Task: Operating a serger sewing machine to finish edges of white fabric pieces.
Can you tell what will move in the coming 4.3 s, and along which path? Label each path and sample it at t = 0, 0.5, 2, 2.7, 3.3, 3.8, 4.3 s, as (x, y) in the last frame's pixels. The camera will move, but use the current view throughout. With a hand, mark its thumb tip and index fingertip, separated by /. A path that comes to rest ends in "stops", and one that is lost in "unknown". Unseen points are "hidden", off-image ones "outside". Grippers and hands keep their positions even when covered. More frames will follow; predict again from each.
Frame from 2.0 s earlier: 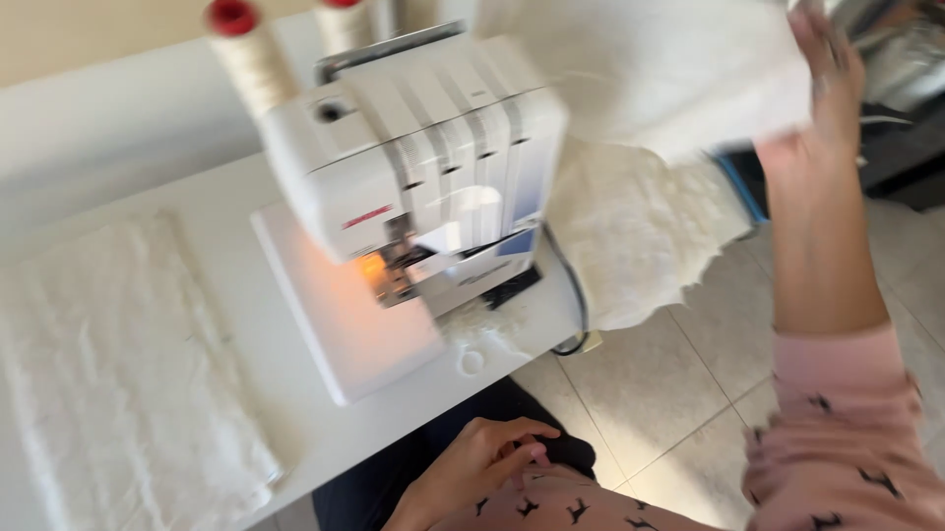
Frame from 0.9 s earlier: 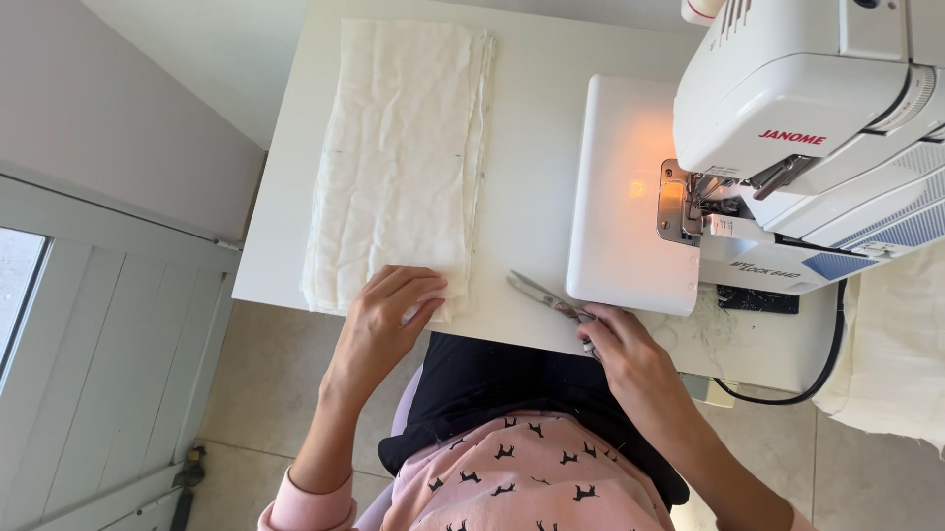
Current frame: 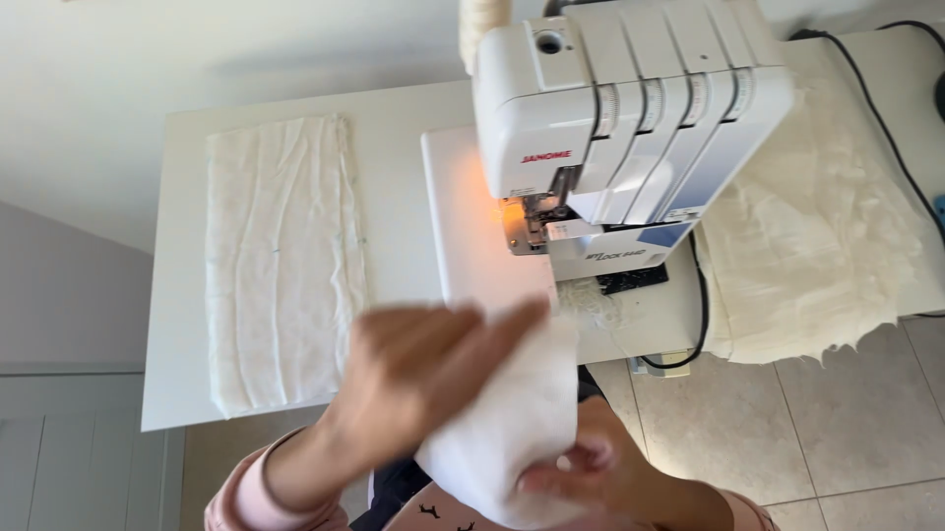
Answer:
white fabric piece: (509, 413) (493, 357) (486, 304) (521, 296) (524, 287) stops
left hand: (521, 321)/(513, 337) (524, 261)/(526, 250) (448, 94)/(463, 77) (523, 295)/(535, 255) (526, 292)/(532, 257) (530, 287)/(532, 260) (529, 284)/(531, 260)
right hand: (520, 485)/(523, 477) (510, 337)/(512, 299) (505, 327)/(512, 282) (525, 351)/(522, 316) (529, 345)/(524, 313) (531, 342)/(526, 309) (532, 338)/(529, 304)

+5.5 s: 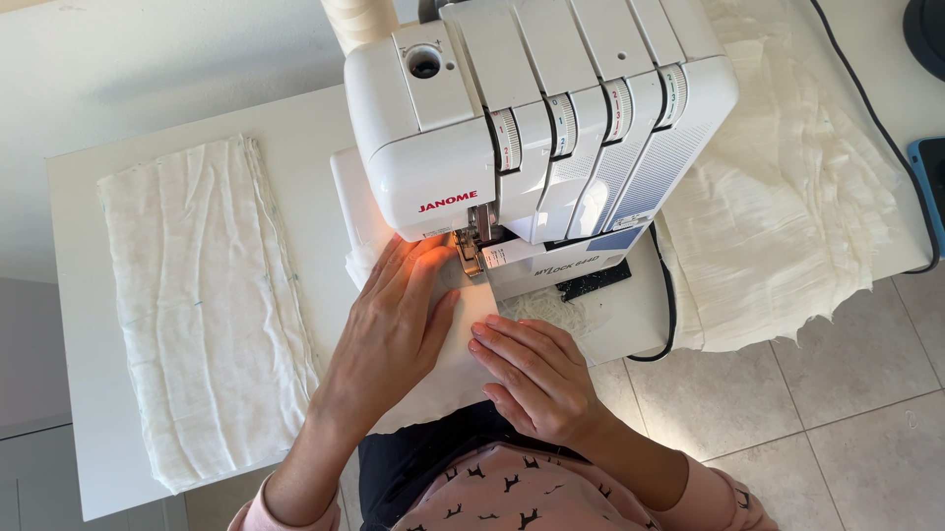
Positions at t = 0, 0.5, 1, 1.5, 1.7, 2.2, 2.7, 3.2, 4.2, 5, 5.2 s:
white fabric piece: (450, 339) (443, 339) (437, 338) (432, 328) (430, 326) (423, 315) (416, 307) (417, 298) (418, 296) (432, 294) (429, 293)
left hand: (453, 295)/(448, 255) (450, 279)/(446, 247) (445, 270)/(438, 243) (441, 251)/(436, 249) (438, 246)/(435, 235) (441, 227)/(434, 212) (430, 215)/(428, 190) (409, 204)/(420, 160) (425, 210)/(426, 193) (436, 226)/(436, 194) (437, 222)/(432, 206)

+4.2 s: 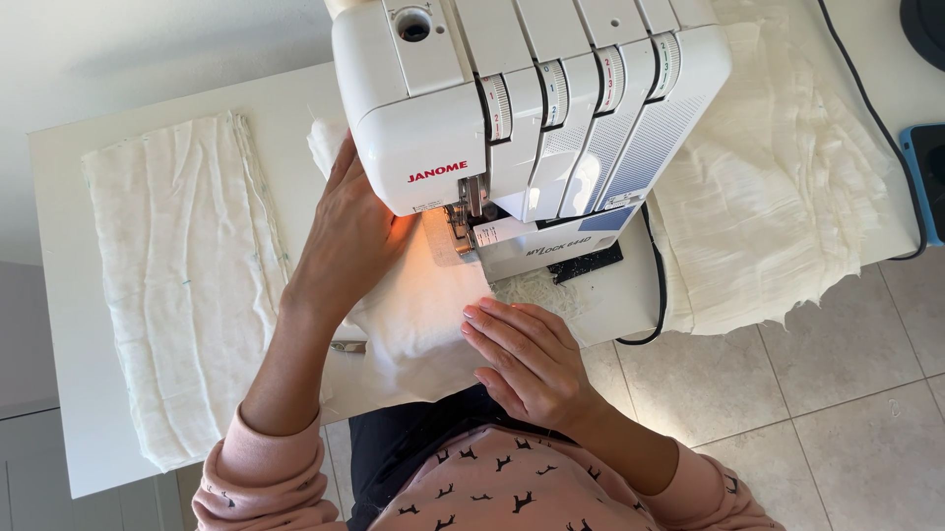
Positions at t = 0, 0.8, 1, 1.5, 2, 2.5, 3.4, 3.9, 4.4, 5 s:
white fabric piece: (409, 277) (424, 276) (420, 275) (415, 262) (411, 257) (407, 256) (413, 263) (409, 258) (405, 252) (408, 250)
left hand: (418, 191)/(419, 174) (429, 208)/(429, 176) (430, 204)/(425, 188) (420, 193)/(422, 177) (408, 185)/(418, 150) (388, 179)/(412, 134) (414, 190)/(413, 186) (403, 188)/(415, 157) (384, 179)/(408, 128) (387, 195)/(413, 152)

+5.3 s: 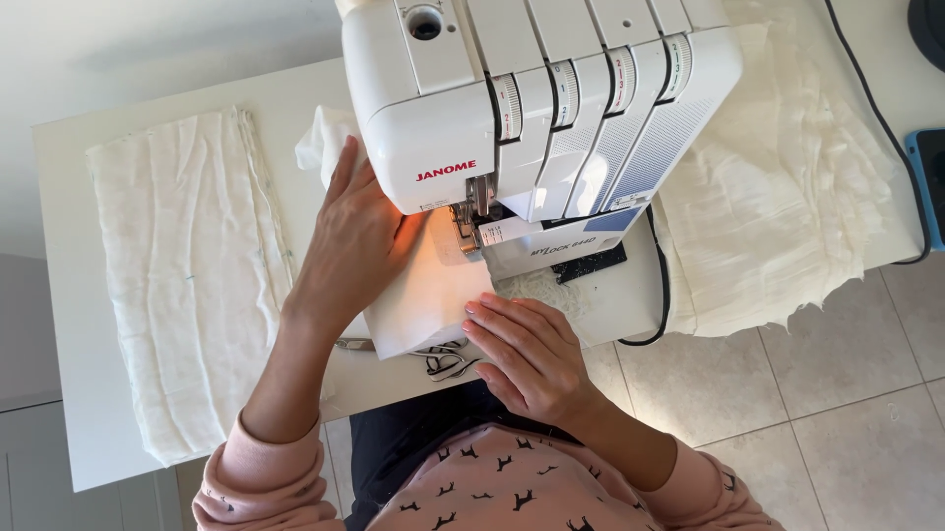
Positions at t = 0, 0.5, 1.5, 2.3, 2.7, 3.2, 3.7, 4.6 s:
white fabric piece: (416, 254) (415, 249) (408, 245) (409, 240) (367, 204) (331, 158) (316, 162) hidden
metal scissors: (421, 353) (421, 353) (421, 353) (421, 353) (421, 353) (421, 353) (412, 422) outside
left hand: (428, 197)/(428, 183) (412, 188)/(423, 170) (385, 177)/(415, 134) (398, 184)/(416, 149) (435, 206)/(432, 191) (423, 209)/(426, 185) (419, 198)/(421, 164) (384, 137)/(379, 130)
right hand: (476, 371)/(460, 323) (474, 366)/(460, 318) (470, 343)/(457, 294) (481, 319)/(461, 282) (485, 357)/(470, 325) (426, 390)/(397, 350) (445, 371)/(433, 358) (479, 485)/(433, 463)

